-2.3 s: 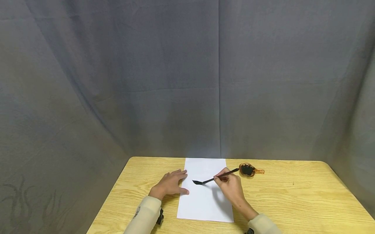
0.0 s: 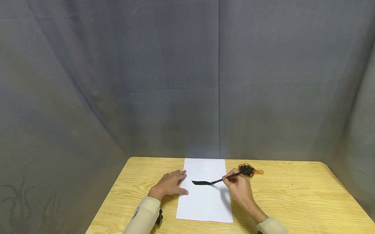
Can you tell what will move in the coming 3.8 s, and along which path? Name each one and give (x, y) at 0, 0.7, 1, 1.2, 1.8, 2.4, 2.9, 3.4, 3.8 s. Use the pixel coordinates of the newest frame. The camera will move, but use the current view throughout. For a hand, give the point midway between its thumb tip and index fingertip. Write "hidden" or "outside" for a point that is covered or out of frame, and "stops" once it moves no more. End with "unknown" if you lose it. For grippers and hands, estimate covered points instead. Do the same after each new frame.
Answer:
dark calligraphy brush: (229, 177) (232, 177) (233, 177) (234, 177) (235, 177) (237, 177) (240, 177) (241, 177) (245, 173)
right hand: (223, 174) (226, 175) (227, 175) (227, 175) (229, 175) (231, 175) (233, 175) (234, 174) (237, 170)

